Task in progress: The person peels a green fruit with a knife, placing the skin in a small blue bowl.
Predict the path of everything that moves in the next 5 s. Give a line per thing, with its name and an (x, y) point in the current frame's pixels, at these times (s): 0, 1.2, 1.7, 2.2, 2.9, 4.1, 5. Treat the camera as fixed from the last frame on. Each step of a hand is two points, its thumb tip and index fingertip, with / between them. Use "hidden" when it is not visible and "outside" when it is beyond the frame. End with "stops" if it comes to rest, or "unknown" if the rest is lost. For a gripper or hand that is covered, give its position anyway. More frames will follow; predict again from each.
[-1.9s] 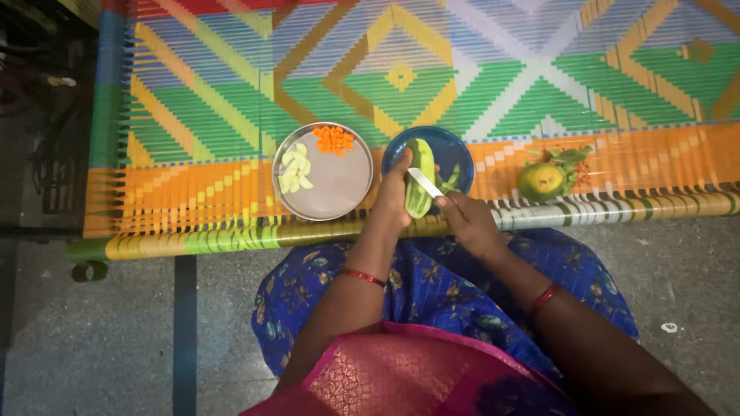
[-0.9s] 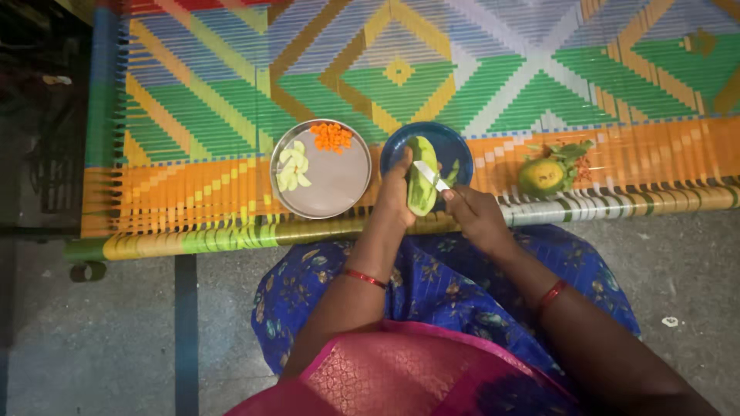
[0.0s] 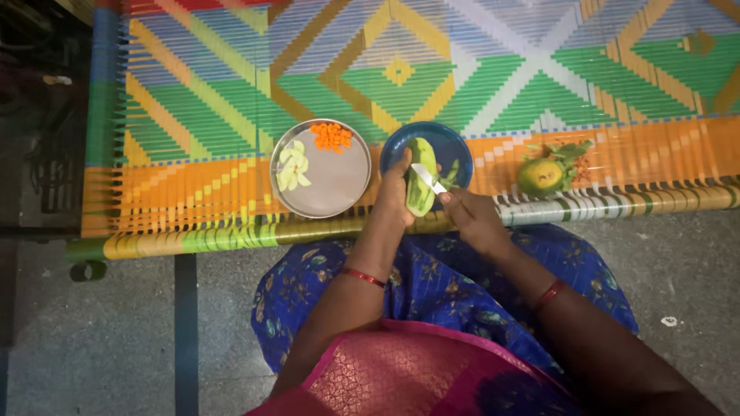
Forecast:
green cucumber: (421, 177) (399, 174) (424, 172) (437, 184) stops
small knife with blue handle: (436, 186) (421, 210) (444, 179) (462, 160) (465, 159) (462, 167) (458, 168)
left hand: (405, 151)/(428, 155) (373, 163)/(391, 150) (410, 151)/(423, 146) (431, 161)/(451, 156) (430, 161)/(447, 165) stops
right hand: (445, 195)/(451, 212) (429, 220)/(432, 232) (452, 188)/(456, 203) (468, 169)/(474, 184) (473, 168)/(476, 183) (468, 176)/(472, 192) (463, 177)/(472, 193)

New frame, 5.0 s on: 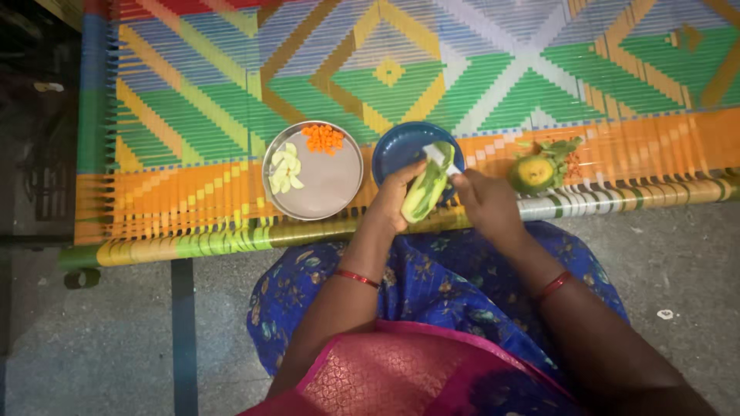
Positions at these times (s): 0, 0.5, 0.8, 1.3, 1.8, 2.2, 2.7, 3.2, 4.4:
green cucumber: (427, 184) (425, 184) (429, 185) (426, 182) (399, 159) (395, 160) (415, 171) (423, 180) (410, 175)
small knife with blue handle: (449, 168) (451, 170) (458, 162) (440, 181) (464, 174) (458, 168) (451, 159) (454, 166) (452, 175)
left hand: (421, 161)/(437, 166) (417, 159)/(436, 165) (422, 161)/(440, 168) (416, 164)/(435, 167) (383, 144)/(389, 139) (381, 143)/(396, 144) (407, 150)/(426, 151) (420, 158)/(436, 150) (404, 153)/(417, 151)
right hand: (454, 177)/(464, 192) (461, 178)/(463, 195) (467, 169)/(473, 182) (451, 189)/(452, 199) (460, 187)/(458, 172) (471, 190)/(448, 179) (457, 166)/(456, 175) (444, 180)/(454, 160) (452, 178)/(447, 176)

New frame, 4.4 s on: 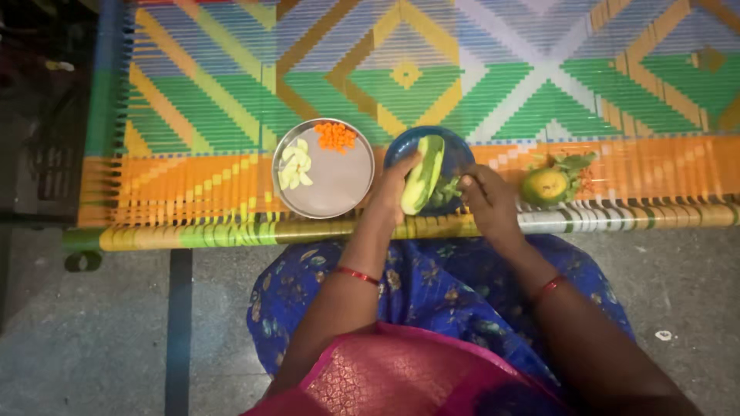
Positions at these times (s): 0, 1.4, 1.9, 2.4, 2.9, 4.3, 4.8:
small knife with blue handle: (465, 176) (431, 194) (445, 175) (433, 190) (412, 214) (428, 191) (433, 188)
left hand: (417, 152)/(430, 151) (417, 159)/(432, 149) (411, 154)/(432, 148) (408, 152)/(428, 151) (400, 149)/(417, 145) (395, 157)/(414, 151) (391, 156)/(408, 147)
right hand: (465, 179)/(460, 177) (441, 200)/(442, 205) (455, 186)/(459, 195) (442, 196)/(445, 208) (429, 221)/(428, 232) (440, 201)/(443, 217) (444, 199)/(446, 213)

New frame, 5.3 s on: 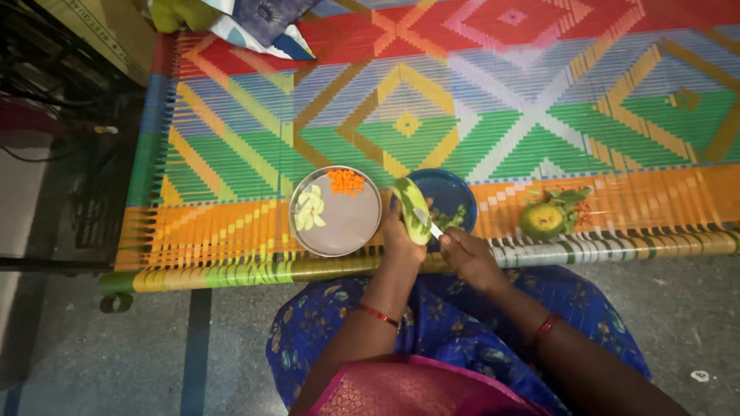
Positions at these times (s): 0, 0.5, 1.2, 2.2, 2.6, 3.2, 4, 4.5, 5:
green cucumber: (413, 211) (409, 212) (415, 210) (407, 207) (410, 207) (416, 206) (415, 207) (429, 213) (407, 206)
small knife with blue handle: (434, 229) (435, 228) (442, 231) (456, 216) (461, 205) (456, 207) (469, 207) (455, 211) (468, 204)
left hand: (395, 198)/(409, 191) (386, 199)/(405, 192) (396, 197)/(413, 189) (387, 194)/(408, 188) (388, 196)/(414, 192) (400, 191)/(416, 185) (401, 192)/(404, 180) (422, 199)/(419, 183) (393, 192)/(393, 181)
right hand: (445, 238)/(450, 257) (447, 237)/(449, 247) (446, 239)/(446, 242) (461, 233)/(463, 213) (450, 226)/(455, 212) (452, 220)/(460, 209) (459, 218)/(463, 211) (444, 225)/(451, 218) (464, 219)/(471, 200)

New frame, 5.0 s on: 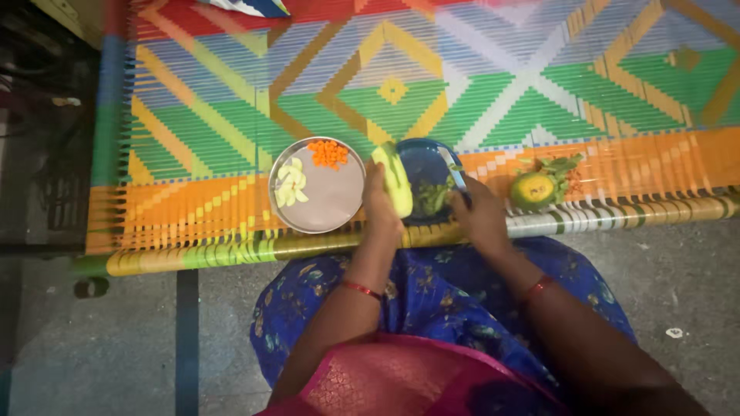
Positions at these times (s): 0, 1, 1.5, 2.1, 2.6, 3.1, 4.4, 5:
green cucumber: (393, 180) (389, 175) (389, 174) (420, 194) (423, 198) (422, 200) (424, 204) (429, 201)
left hand: (378, 166)/(379, 155) (372, 160)/(384, 151) (372, 158)/(384, 151) (410, 171)/(429, 177) (417, 176)/(437, 184) stops
right hand: (452, 193)/(460, 172) (469, 204)/(455, 174) (468, 197)/(457, 170) (467, 181)/(466, 170) (466, 178)/(462, 187) (463, 179)/(462, 190) (460, 183)/(460, 193) (464, 178)/(469, 186)

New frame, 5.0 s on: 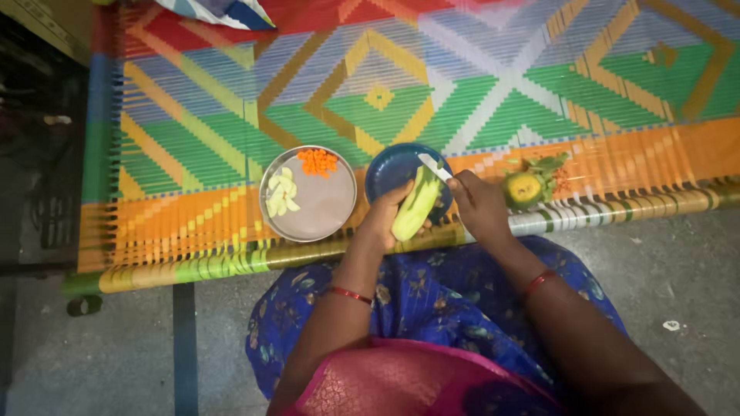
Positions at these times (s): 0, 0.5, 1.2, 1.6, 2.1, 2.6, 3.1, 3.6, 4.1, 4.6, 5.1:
green cucumber: (417, 205) (417, 208) (419, 204) (417, 206) (416, 203) (415, 201) (415, 197) (416, 205) (398, 193) (396, 187) (392, 191)
small knife with blue handle: (443, 174) (440, 178) (447, 170) (442, 174) (434, 182) (424, 189) (454, 162) (459, 165) (454, 176) (403, 228) (460, 205)
left hand: (407, 181)/(428, 189) (408, 187)/(431, 193) (413, 180)/(430, 184) (410, 184)/(426, 182) (409, 177)/(426, 182) (405, 181)/(424, 187) (407, 174)/(429, 187) (411, 180)/(429, 189) (388, 169)/(407, 175) (380, 176)/(396, 171) (376, 172)/(389, 167)
right hand: (450, 181)/(456, 188) (449, 187)/(451, 193) (455, 176)/(458, 184) (451, 181)/(456, 188) (441, 187)/(444, 194) (435, 196)/(437, 203) (449, 178)/(454, 176) (452, 180)/(460, 191) (446, 188)/(454, 193) (395, 237)/(397, 221) (440, 206)/(441, 203)

